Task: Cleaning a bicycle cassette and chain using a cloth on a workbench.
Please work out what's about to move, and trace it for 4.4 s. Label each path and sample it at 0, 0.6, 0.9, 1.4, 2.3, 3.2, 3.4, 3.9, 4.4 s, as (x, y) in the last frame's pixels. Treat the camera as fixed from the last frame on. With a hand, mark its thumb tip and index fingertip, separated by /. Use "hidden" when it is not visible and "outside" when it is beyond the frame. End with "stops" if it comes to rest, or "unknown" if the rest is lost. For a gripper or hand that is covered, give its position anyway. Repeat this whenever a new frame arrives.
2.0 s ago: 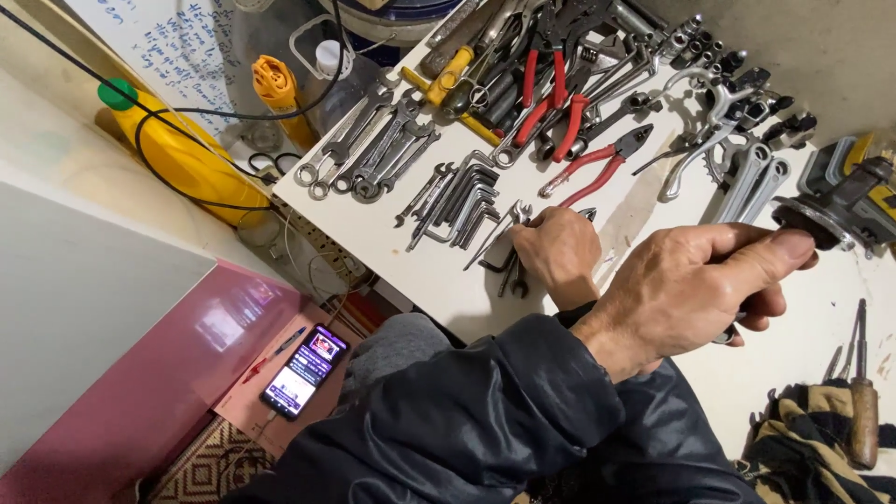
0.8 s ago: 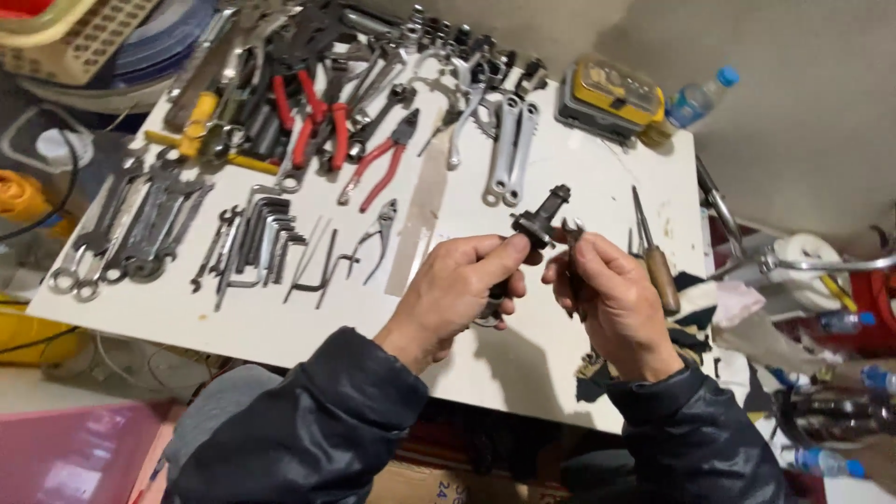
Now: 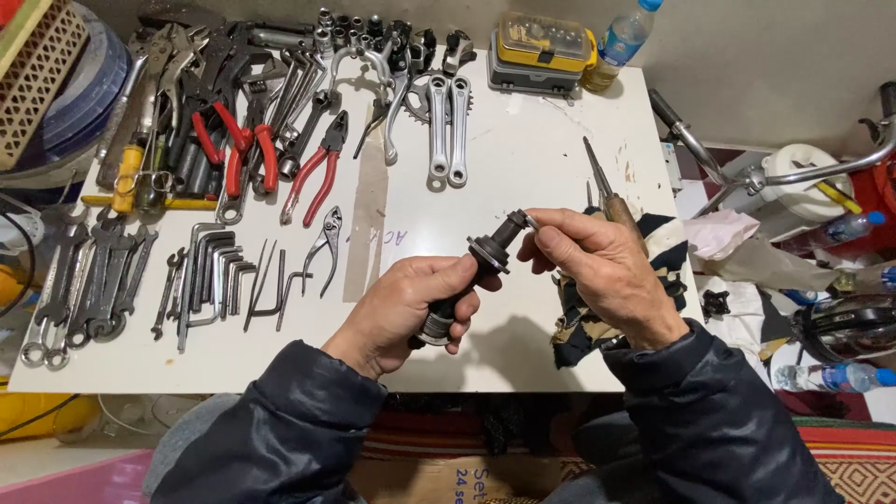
dark metal bottom bracket spindle: (473, 274) (468, 275) (473, 266) (472, 262) (466, 259) (485, 278) (487, 278) (490, 283) (492, 285)
small silver open-end wrench: (535, 227) (527, 231) (526, 227) (535, 246) (507, 291) (553, 229) (552, 233) (555, 243) (556, 241)
left hand: (469, 253)/(485, 291) (465, 256)/(480, 293) (469, 258)/(469, 294) (501, 284)/(488, 279) (491, 295)/(486, 276) (483, 257)/(499, 289) (482, 256)/(503, 289) (487, 259)/(504, 294) (491, 260)/(509, 295)
right hand: (544, 232)/(518, 220) (538, 239)/(514, 225) (540, 231)/(515, 228) (558, 216)/(550, 216) (514, 302)/(498, 274) (555, 240)/(549, 232) (551, 242)/(545, 233) (552, 249)/(549, 237) (555, 252)/(553, 239)

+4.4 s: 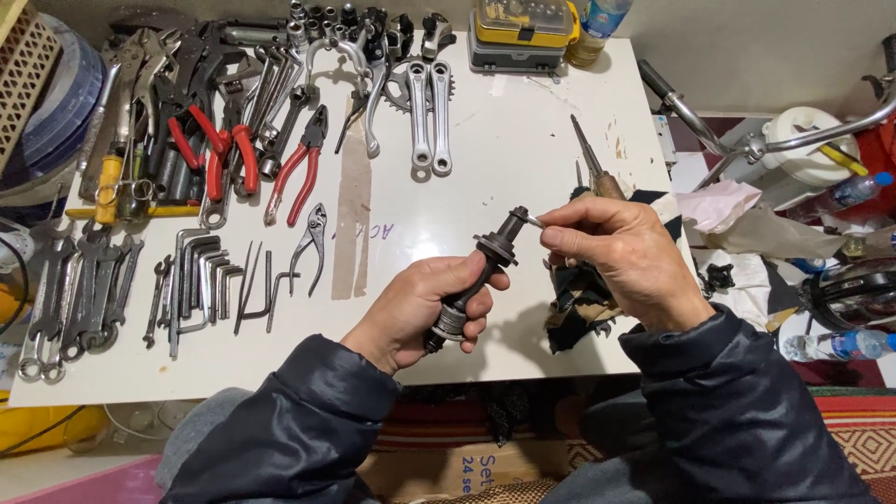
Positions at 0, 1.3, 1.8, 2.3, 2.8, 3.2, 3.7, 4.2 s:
dark metal bottom bracket spindle: (480, 273) (480, 250) (429, 224) (395, 213) (419, 220) (411, 235) (439, 240) (490, 276)
small silver open-end wrench: (540, 224) (525, 218) (406, 250) (314, 274) (336, 279) (354, 291) stops
black and tan striped cloth: (578, 301) (578, 301) (578, 301) (578, 301) (578, 301) (578, 301) (591, 274) (577, 248)
left hand: (477, 248)/(498, 282) (479, 260)/(490, 284) (432, 236)/(447, 268) (392, 227)/(426, 247) (414, 233)/(437, 249) (413, 240)/(426, 275) (441, 233)/(456, 264) (490, 264)/(503, 295)
right hand: (542, 236)/(540, 222) (538, 234)/(531, 222) (456, 256)/(449, 249) (316, 280)/(326, 268) (334, 288)/(343, 275) (376, 298)/(386, 290) (614, 289)/(617, 250) (592, 233)/(582, 221)

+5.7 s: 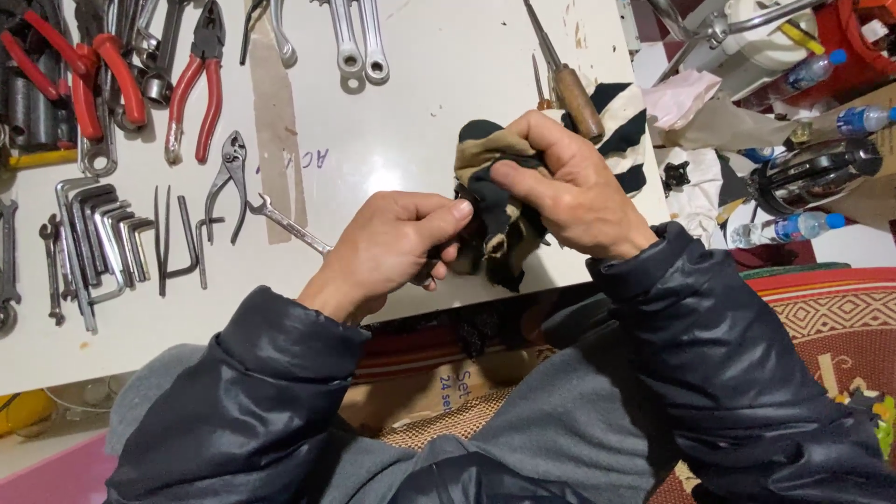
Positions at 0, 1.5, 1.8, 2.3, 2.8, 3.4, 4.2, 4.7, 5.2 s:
dark metal bottom bracket spindle: (455, 221) (451, 219) (445, 238) (449, 216) (449, 230) (452, 224) (451, 234) (441, 216) (454, 260)
black and tan striped cloth: (501, 196) (496, 205) (477, 210) (498, 218) (475, 241) (494, 225) (493, 247) (514, 242) (469, 227)
left hand: (461, 210)/(472, 238) (443, 214)/(451, 253) (449, 210)/(461, 253) (445, 221)/(451, 254) (454, 230)/(439, 268) (452, 232)/(448, 277) (454, 245)/(435, 269) (440, 235)/(451, 258) (440, 268)/(437, 279)
right hand: (499, 171)/(500, 167) (524, 127)/(510, 139) (496, 178)/(480, 172) (534, 113)/(523, 146) (478, 194)/(476, 196) (505, 157)/(501, 188) (483, 184)/(484, 211) (497, 193)/(505, 117) (483, 273)/(468, 253)

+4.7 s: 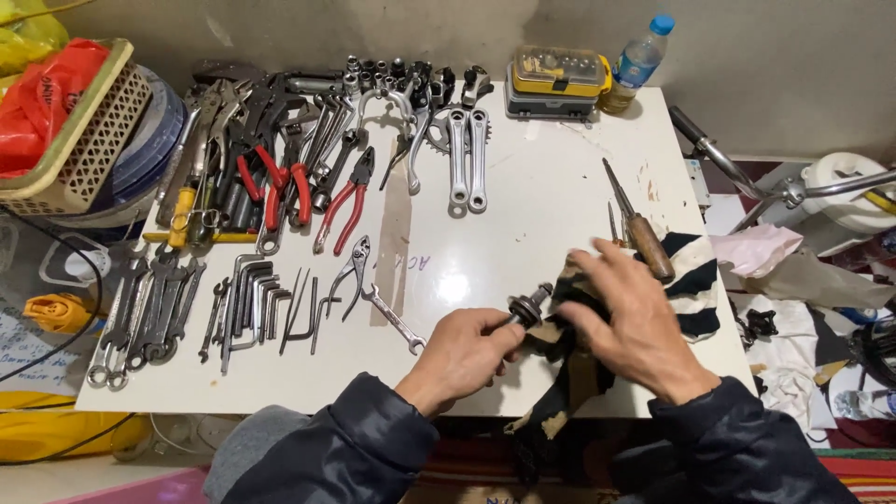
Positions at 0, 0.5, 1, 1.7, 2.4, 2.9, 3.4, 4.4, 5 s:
dark metal bottom bracket spindle: (517, 319) (522, 358) (502, 327) (500, 158) (490, 123) (487, 122) (482, 168) (455, 277) (467, 191)
black and tan striped cloth: (577, 350) (550, 344) stops
left hand: (514, 334)/(521, 355) (511, 362)/(507, 372) (469, 248)/(471, 258) (437, 248)/(438, 257) (441, 261)/(448, 265) (446, 265)/(453, 270) (418, 240)/(429, 235) (433, 284)/(438, 278) (436, 265)/(425, 234)
right hand: (564, 306)/(574, 249) (547, 373)/(535, 353) (541, 365)/(534, 369) (506, 175)/(502, 193) (499, 139)/(490, 149) (496, 141)/(488, 151) (497, 199)/(485, 208) (489, 278)/(500, 288) (498, 230)/(482, 240)

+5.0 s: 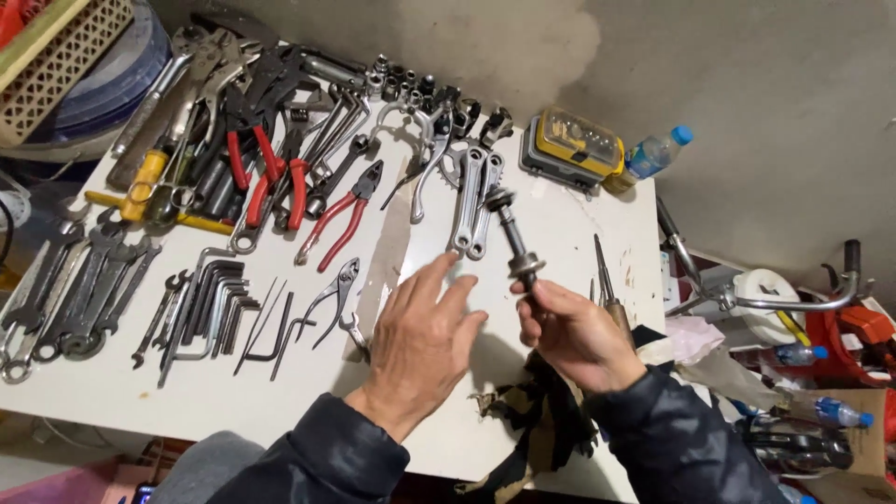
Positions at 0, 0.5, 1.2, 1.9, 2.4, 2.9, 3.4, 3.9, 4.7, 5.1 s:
dark metal bottom bracket spindle: (512, 234) (523, 163) (518, 151) (515, 156) (520, 154) (533, 159) stops
left hand: (477, 313)/(472, 276) (481, 310)/(475, 283) (480, 311)/(476, 294) (486, 326)/(481, 305) (489, 334)/(483, 318) (500, 339)/(495, 323) (523, 343)/(514, 314) (505, 443)/(499, 400) outside outside/(573, 498)
right hand: (538, 285)/(517, 289) (534, 195)/(522, 200) (526, 173)/(513, 182) (511, 190)/(513, 203) (513, 193)/(522, 198) (539, 278)/(540, 267) (656, 401)/(657, 389) (706, 452)/(706, 440) (633, 451)/(647, 449) (667, 465)/(680, 468)

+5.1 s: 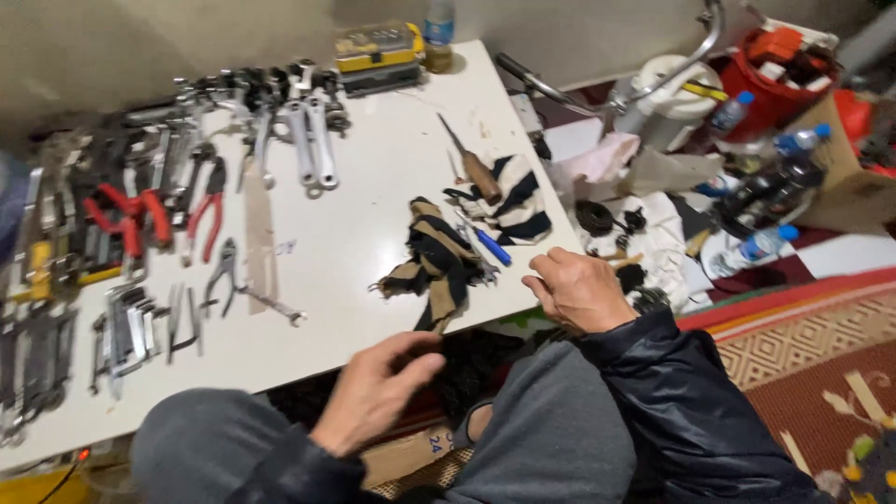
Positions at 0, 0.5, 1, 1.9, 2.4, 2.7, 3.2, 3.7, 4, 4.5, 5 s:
black and tan striped cloth: (437, 263) (437, 263) (423, 265) (415, 246) (388, 238) stops
bicycle cassette wrapped with chain: (594, 218) (594, 218) (594, 218) (594, 218) (594, 218) (594, 218) (585, 202) (575, 204) (570, 207) (574, 185) (526, 114)
left hand: (435, 363)/(439, 340) (350, 344)/(355, 335) (432, 318)/(424, 299) (460, 261)/(456, 237) (449, 269)/(444, 245) (432, 283)/(422, 260) (400, 317)/(382, 293) (355, 319)/(361, 311) (354, 325)/(358, 318) (414, 269)/(405, 243) (345, 248)/(322, 232)
right hand: (530, 278)/(541, 274) (478, 270)/(479, 262) (471, 268)/(472, 262) (635, 245)/(627, 245) (607, 238)/(600, 247) (597, 234)/(590, 245) (590, 221)/(586, 233) (576, 218)/(577, 227) (573, 224)/(572, 227) (585, 204)/(579, 205) (548, 137)/(537, 126)

